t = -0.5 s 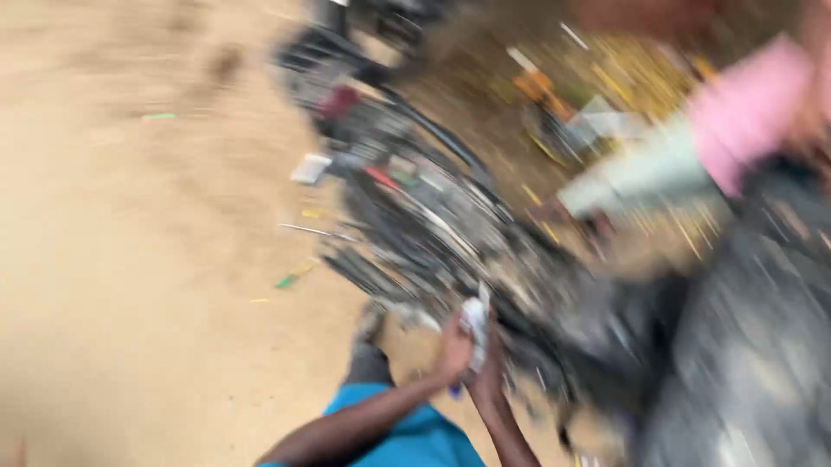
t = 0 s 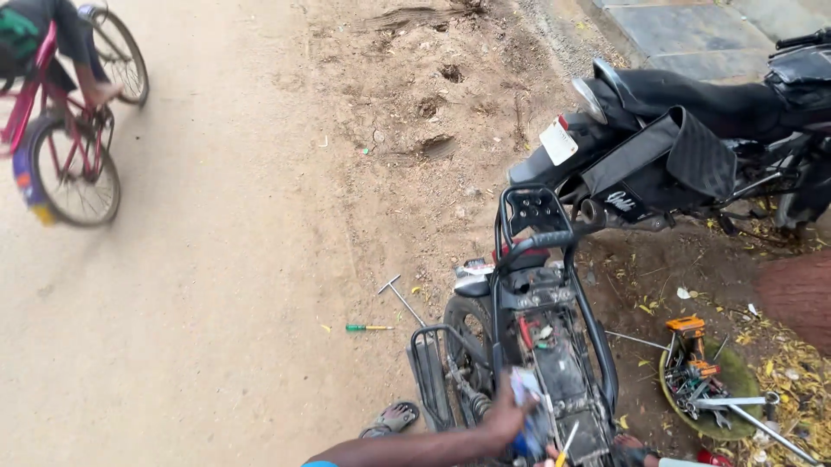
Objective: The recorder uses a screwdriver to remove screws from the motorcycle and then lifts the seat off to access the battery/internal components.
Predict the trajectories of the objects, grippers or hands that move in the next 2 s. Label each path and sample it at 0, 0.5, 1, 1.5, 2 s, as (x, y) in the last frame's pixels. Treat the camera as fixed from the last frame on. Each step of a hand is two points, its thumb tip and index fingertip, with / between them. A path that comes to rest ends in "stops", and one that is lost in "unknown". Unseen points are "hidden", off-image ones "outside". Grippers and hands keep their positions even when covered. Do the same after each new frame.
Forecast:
blue and white plastic packet: (527, 409) outside outside (545, 405) (536, 417)
screwdriver: (515, 414) (489, 408) (464, 402) (501, 355) (488, 363)
left hand: (537, 399)/(517, 372) (550, 446)/(551, 452) (481, 400)/(487, 416) (513, 354)/(504, 346) (505, 359)/(498, 346)

